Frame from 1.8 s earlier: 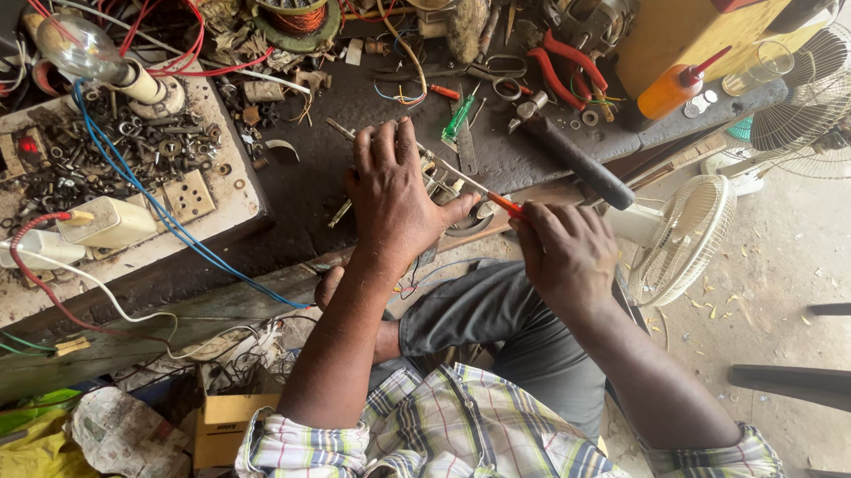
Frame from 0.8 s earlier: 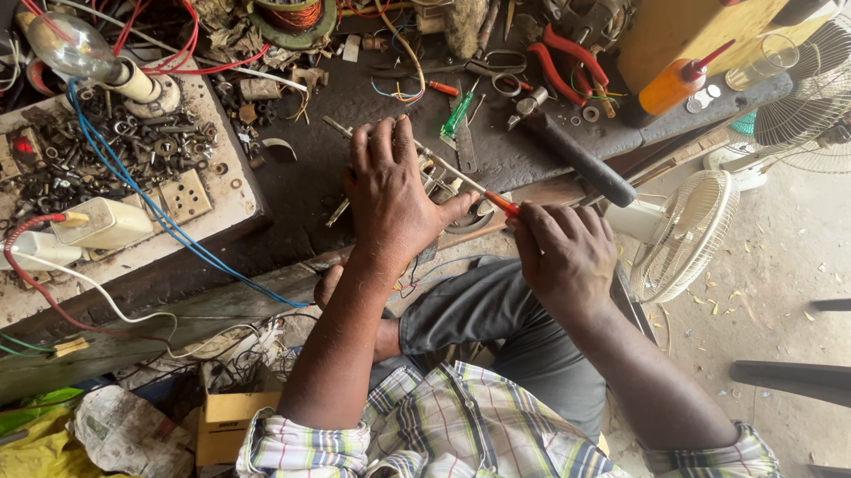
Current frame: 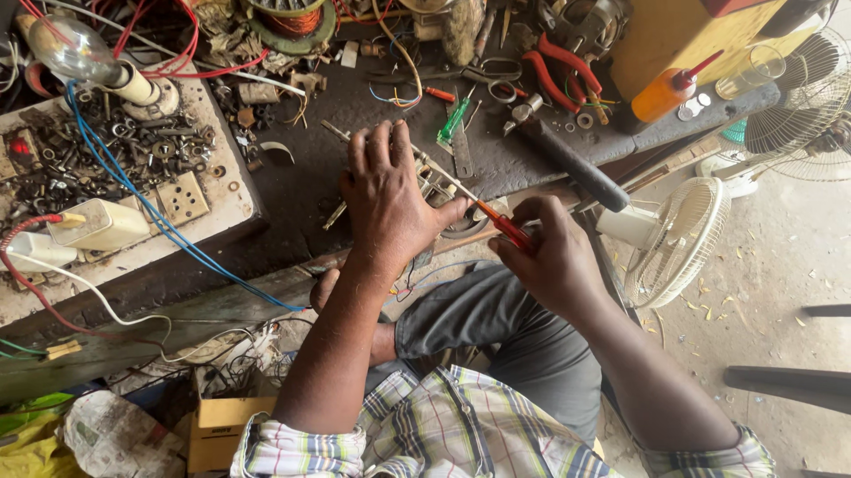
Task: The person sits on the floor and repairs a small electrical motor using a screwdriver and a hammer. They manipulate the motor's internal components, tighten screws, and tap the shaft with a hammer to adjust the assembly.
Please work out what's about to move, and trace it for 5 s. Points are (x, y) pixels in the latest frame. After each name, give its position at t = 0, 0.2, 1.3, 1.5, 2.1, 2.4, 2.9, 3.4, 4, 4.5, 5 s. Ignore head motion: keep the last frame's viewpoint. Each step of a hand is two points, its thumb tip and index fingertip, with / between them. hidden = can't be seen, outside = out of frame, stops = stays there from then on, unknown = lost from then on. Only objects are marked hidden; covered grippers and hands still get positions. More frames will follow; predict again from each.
red-handled screwdriver: (477, 202) (483, 198) (481, 194) (479, 202) (479, 199) (539, 232) (663, 399) (651, 409) (647, 384) (613, 375) (553, 312)
small electric motor: (420, 178) (422, 179) (419, 181) (422, 182) (425, 171) (426, 173) (431, 174) (341, 227) stops
left hand: (465, 204)/(397, 121) (470, 203)/(396, 122) (469, 201)/(391, 118) (467, 204)/(395, 119) (464, 204)/(399, 119) (470, 201)/(403, 117) (474, 197)/(410, 112) (477, 199)/(421, 113) (494, 176)/(460, 84) unknown
right hand: (500, 240)/(515, 222) (509, 227)/(518, 215) (509, 232)/(520, 217) (511, 221)/(514, 226) (504, 226)/(502, 222) (563, 269)/(572, 249) (654, 410)/(669, 408) (648, 402)/(663, 401) (644, 400)/(654, 398) (611, 395)/(621, 396) (559, 345)/(576, 332)

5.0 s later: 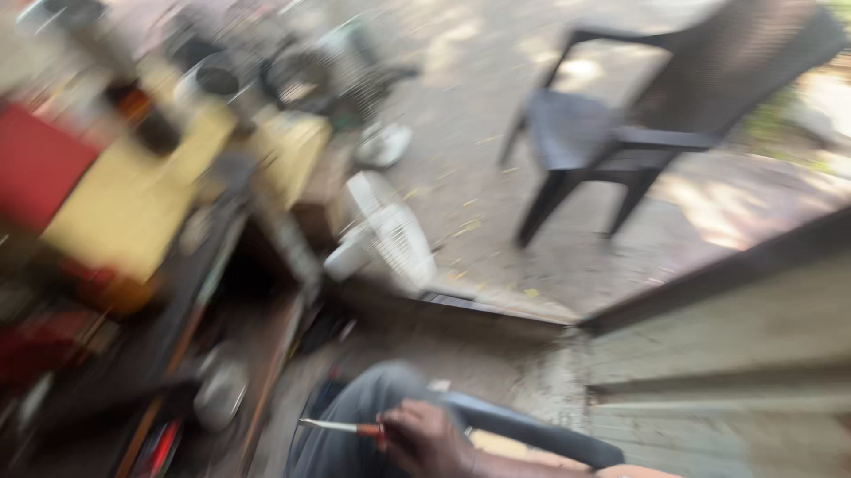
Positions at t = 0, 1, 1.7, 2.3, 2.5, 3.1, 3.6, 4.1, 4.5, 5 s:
red-handled screwdriver: (359, 429) outside outside outside outside outside outside outside outside outside
right hand: (393, 441)/(390, 420) outside outside outside outside outside outside outside outside outside

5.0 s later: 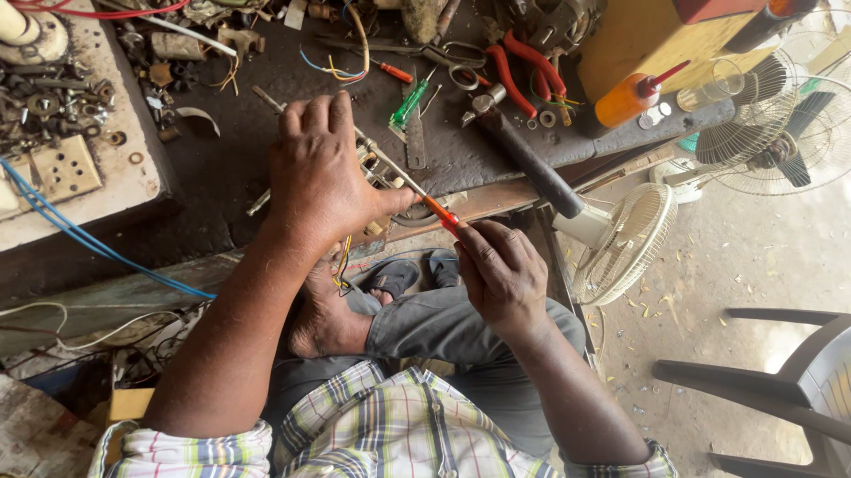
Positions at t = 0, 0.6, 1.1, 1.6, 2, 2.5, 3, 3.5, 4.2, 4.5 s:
red-handled screwdriver: (425, 198) (432, 191) (430, 205) (437, 203) (430, 195) (432, 193) (451, 200) (424, 67) (403, 60) (393, 52)
small electric motor: (366, 167) (369, 167) (368, 169) (364, 166) (368, 167) (373, 166) (324, 152) stops
left hand: (406, 199)/(336, 92) (411, 190)/(348, 98) (407, 199)/(345, 94) (408, 196)/(353, 106) (406, 189)/(351, 115) (410, 189)/(359, 115) (321, 148)/(253, 67) (289, 179)/(255, 140) (264, 173)/(247, 173) (262, 171)/(242, 176)
right hand: (460, 247)/(461, 223) (454, 229)/(463, 196) (454, 226)/(450, 221) (451, 227)/(468, 213) (446, 217)/(469, 219) (453, 214)/(470, 228) (467, 223)/(479, 208) (438, 120)/(434, 79) (417, 113)/(417, 94) (416, 114)/(416, 100)

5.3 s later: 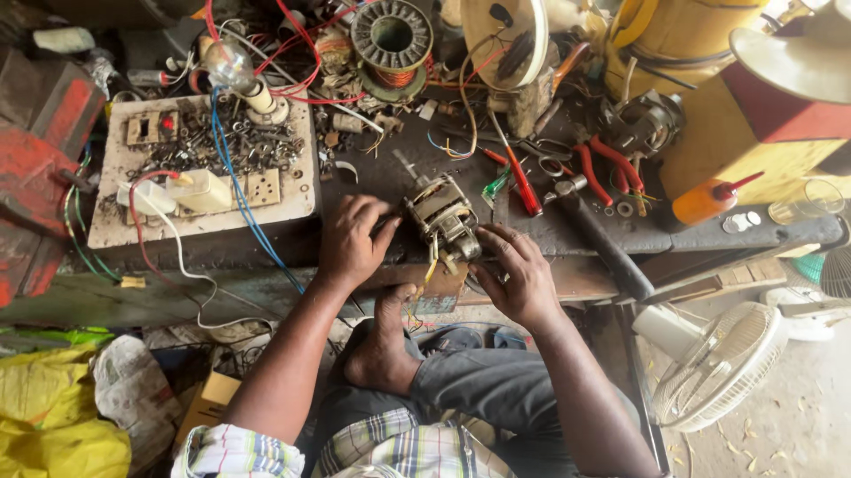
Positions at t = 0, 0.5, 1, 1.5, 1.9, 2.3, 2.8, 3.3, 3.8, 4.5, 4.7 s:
small electric motor: (444, 215) (476, 217) (482, 213) (476, 219) (479, 220) (479, 222) (477, 225) (480, 225) (475, 224) (467, 220) (466, 219)
black-handled hammer: (602, 243) (602, 243) (602, 243) (602, 243) (602, 243) (602, 243) (602, 243) (602, 243) (601, 240) (571, 226) (554, 226)
left hand: (397, 219)/(384, 211) (418, 269)/(403, 254) (384, 157)/(384, 145) (447, 220)/(422, 176) (458, 236)/(433, 183) (489, 259)/(434, 182) (483, 260)/(437, 184) stops
right hand: (472, 269)/(480, 230) (453, 272)/(465, 259) (435, 254)/(443, 246) (547, 256)/(561, 246) (547, 242)/(541, 265) (548, 241)/(538, 268) (541, 254)/(535, 269) (553, 263)/(562, 250) (599, 254)/(622, 235) (569, 250)/(587, 206) (557, 250)/(574, 205)

